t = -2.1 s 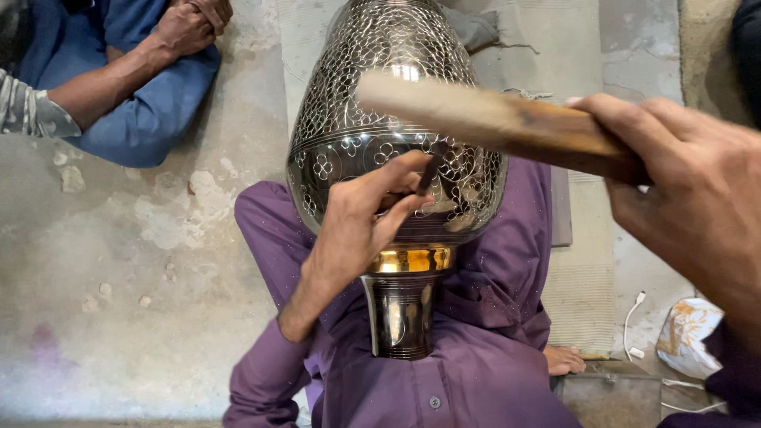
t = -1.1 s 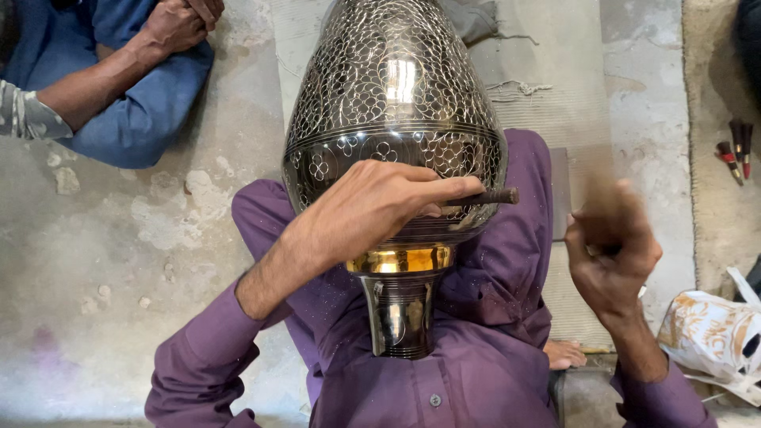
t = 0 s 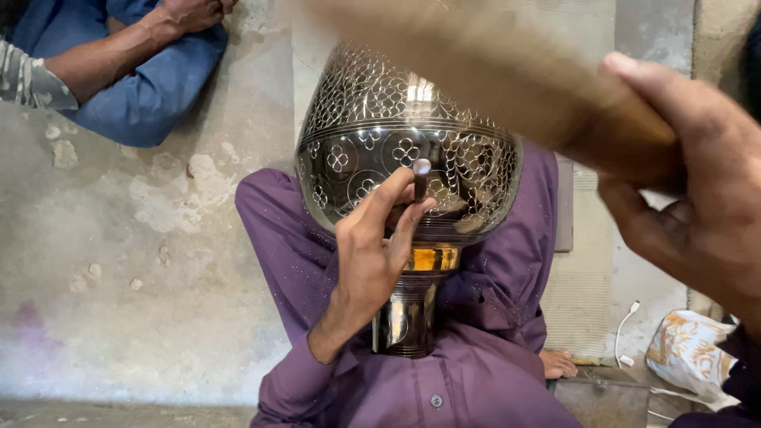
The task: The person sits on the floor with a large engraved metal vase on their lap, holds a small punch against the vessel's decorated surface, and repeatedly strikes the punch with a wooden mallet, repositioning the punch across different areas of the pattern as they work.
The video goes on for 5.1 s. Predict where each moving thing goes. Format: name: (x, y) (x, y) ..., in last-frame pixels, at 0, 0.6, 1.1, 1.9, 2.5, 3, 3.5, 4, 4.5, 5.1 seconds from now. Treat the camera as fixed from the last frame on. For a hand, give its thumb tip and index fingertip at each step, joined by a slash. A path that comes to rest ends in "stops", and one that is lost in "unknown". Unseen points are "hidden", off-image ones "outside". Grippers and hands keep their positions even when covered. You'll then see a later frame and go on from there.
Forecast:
flat wooden mallet stick: (511, 86) (372, 194) (332, 242) (451, 117) (393, 109) (418, 53) (650, 99) (553, 150) (573, 215) (684, 179)
small dark metal punch: (421, 182) hidden hidden (390, 185) (390, 181) (405, 170) (456, 175) (475, 183) (490, 212) (479, 189)
left hand: (420, 203)/(410, 169) (406, 223)/(389, 214) (401, 237)/(395, 219) (404, 197)/(372, 168) (414, 198)/(378, 163) (420, 195)/(399, 155) (433, 199)/(454, 153) (442, 205)/(479, 166) (445, 210)/(498, 193) (439, 204)/(476, 170)
right hand: (603, 154)/(589, 80) (553, 179)/(476, 127) (495, 216)/(413, 162) (589, 139)/(548, 79) (557, 141)/(502, 50) (577, 125)/(519, 58) (600, 184)/(610, 152) (573, 221)/(603, 163) (576, 228)/(612, 200) (589, 218)/(645, 162)

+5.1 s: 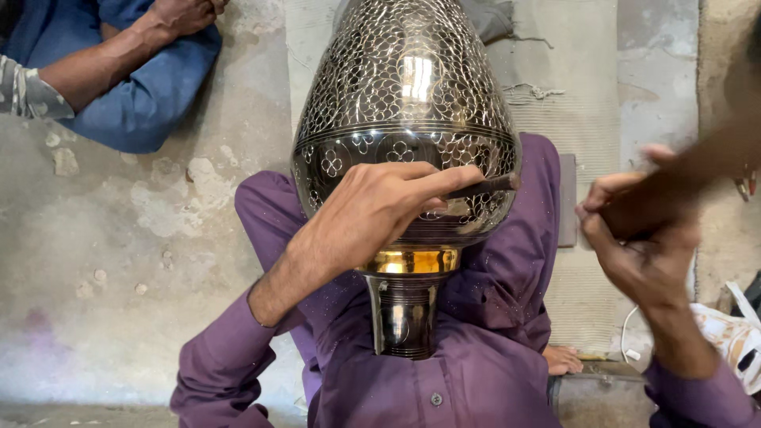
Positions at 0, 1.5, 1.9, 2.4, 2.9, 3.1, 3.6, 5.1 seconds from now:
flat wooden mallet stick: (690, 172) (405, 66) (430, 158) (427, 176) (475, 65) (480, 86) (409, 122) (555, 163)
small dark metal punch: (478, 188) (401, 184) (402, 197) (395, 184) (388, 171) (390, 159) (396, 175) (472, 175)
left hand: (438, 204)/(475, 168) (419, 206)/(393, 168) (419, 207)/(395, 183) (422, 214)/(400, 205) (409, 190)/(379, 152) (415, 184)/(379, 142) (416, 184)/(384, 159) (439, 202)/(477, 152)
right hand: (592, 214)/(648, 156) (577, 127)/(527, 41) (576, 138)/(473, 87) (573, 157)/(478, 111) (610, 104)/(562, 35) (572, 113)/(523, 58) (543, 112)/(451, 38) (588, 212)/(605, 161)

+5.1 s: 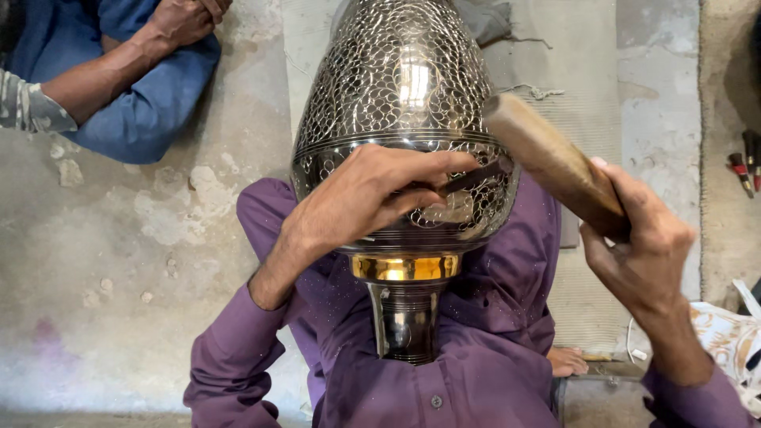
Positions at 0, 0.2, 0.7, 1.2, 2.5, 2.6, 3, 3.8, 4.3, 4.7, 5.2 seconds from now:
flat wooden mallet stick: (555, 164) (527, 175) (691, 233) (699, 139) (497, 94) (455, 125) (478, 82) (466, 88) (527, 109) (663, 175) (562, 177)
small dark metal punch: (471, 180) (480, 189) (489, 210) (473, 179) (409, 174) (410, 181) (403, 152) (414, 146) (465, 155) (486, 180) (491, 181)
left hand: (439, 207)/(476, 156) (442, 208)/(488, 171) (441, 210)/(484, 192) (432, 202)/(463, 160) (421, 203)/(400, 163) (422, 209)/(400, 167) (419, 189)/(398, 145) (427, 179)/(411, 134) (442, 188)/(461, 136) (446, 204)/(487, 162) (446, 200)/(493, 162)
right hand: (589, 213)/(606, 162) (559, 232)/(574, 181) (604, 229)/(691, 193) (602, 198)/(625, 169) (584, 129)/(541, 86) (593, 116)/(535, 67) (596, 119)/(550, 52) (595, 87)/(527, 17) (596, 152)/(613, 102) (581, 208)/(604, 183) (554, 232)/(592, 192)

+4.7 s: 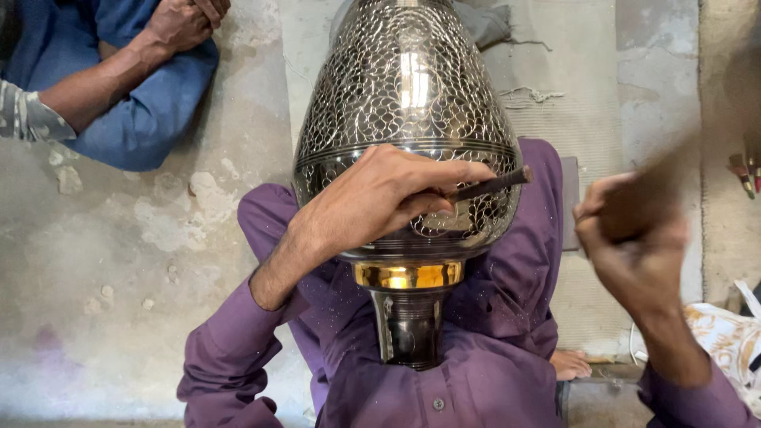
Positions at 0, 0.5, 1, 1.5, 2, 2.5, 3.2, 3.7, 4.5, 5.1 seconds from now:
flat wooden mallet stick: (666, 178) (563, 180) (591, 248) (662, 197) (685, 136) (580, 78) (545, 136) (574, 41) (556, 125) (674, 287)
small dark metal punch: (489, 185) (494, 186) (501, 222) (498, 196) (477, 164) (451, 164) (439, 140) (427, 139) (482, 157) (506, 217)
left hand: (448, 209)/(490, 167) (449, 206)/(496, 167) (453, 215)/(501, 206) (455, 211)/(500, 180) (445, 198)/(468, 146) (430, 195)/(435, 142) (441, 179)/(437, 130) (437, 177)/(424, 126) (457, 186)/(482, 143) (461, 220)/(506, 205)
right hand: (583, 211)/(606, 186) (556, 235)/(594, 195) (584, 248)/(621, 239) (596, 218)/(629, 198) (639, 172)/(666, 114) (665, 139)/(636, 76) (619, 181)/(592, 120) (627, 103)/(587, 13) (635, 185)/(638, 134) (589, 244)/(632, 243)

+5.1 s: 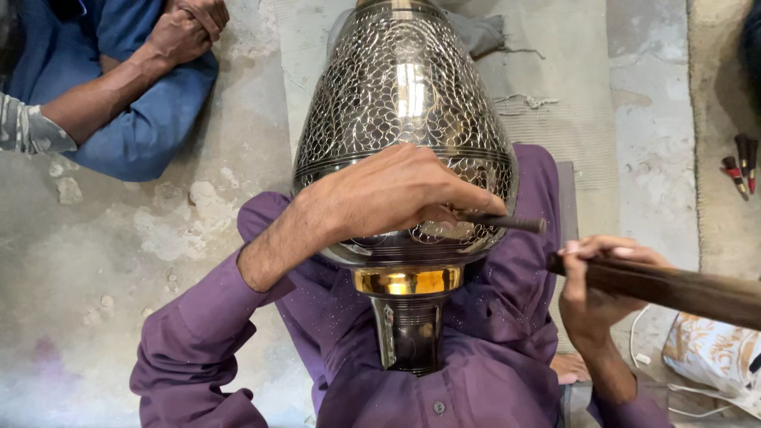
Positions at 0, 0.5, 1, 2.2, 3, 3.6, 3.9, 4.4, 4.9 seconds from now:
flat wooden mallet stick: (672, 289) (523, 206) (662, 323) (692, 183) (600, 138) (572, 140) (532, 141) (488, 98) (513, 95)
small dark metal punch: (503, 221) (506, 212) (503, 241) (484, 174) (478, 168) (428, 144) (419, 141) (415, 156) (437, 146)
left hand: (459, 225)/(503, 210) (462, 217)/(515, 195) (447, 206)/(497, 216) (446, 198)/(478, 153) (444, 198)/(467, 153) (428, 180)/(427, 129) (439, 179)/(418, 134) (432, 183)/(408, 134) (438, 178)/(436, 132)
right hand: (586, 247)/(629, 246) (538, 269)/(559, 223) (568, 273)/(616, 272) (608, 212)/(674, 144) (648, 187)/(669, 137) (616, 189)/(626, 120) (605, 173)/(573, 115) (615, 88)/(550, 20) (623, 120)/(573, 50)

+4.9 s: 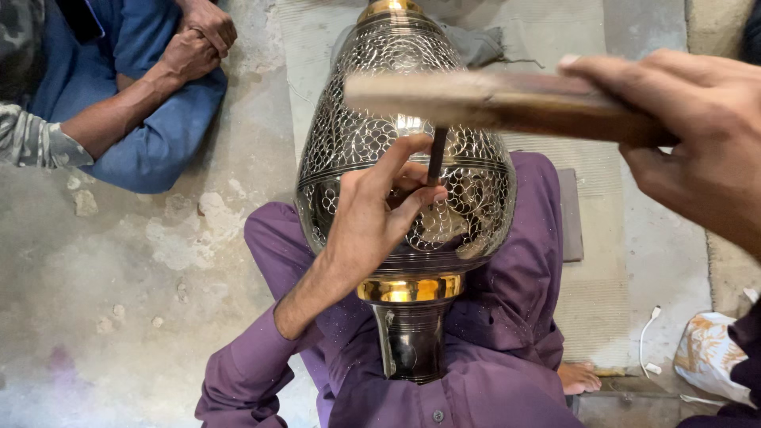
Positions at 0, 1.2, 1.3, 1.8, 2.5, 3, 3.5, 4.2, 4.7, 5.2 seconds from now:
flat wooden mallet stick: (509, 105) (608, 268) (662, 307) (530, 222) (574, 238) (578, 212) (578, 187) (566, 178) (533, 140) (500, 111)
small dark metal punch: (436, 156) (505, 232) (501, 239) (507, 213) (504, 221) (495, 200) (497, 190) (470, 178) (433, 153) (416, 159)
left hand: (438, 187)/(434, 142) (452, 226)/(492, 219) (467, 239)/(507, 225) (459, 217)/(509, 198) (460, 212)/(498, 199) (451, 215)/(499, 183) (456, 212)/(495, 177) (438, 209)/(469, 165) (437, 192)/(430, 138) (432, 191)/(414, 148)
right hand: (618, 128)/(565, 61) (573, 250)/(582, 255) (579, 250)/(619, 248) (537, 265)/(555, 231) (564, 260)/(586, 240) (592, 235)/(606, 214) (598, 218)/(612, 190) (599, 222)/(604, 182) (597, 181)/(579, 126) (611, 120)/(535, 65)

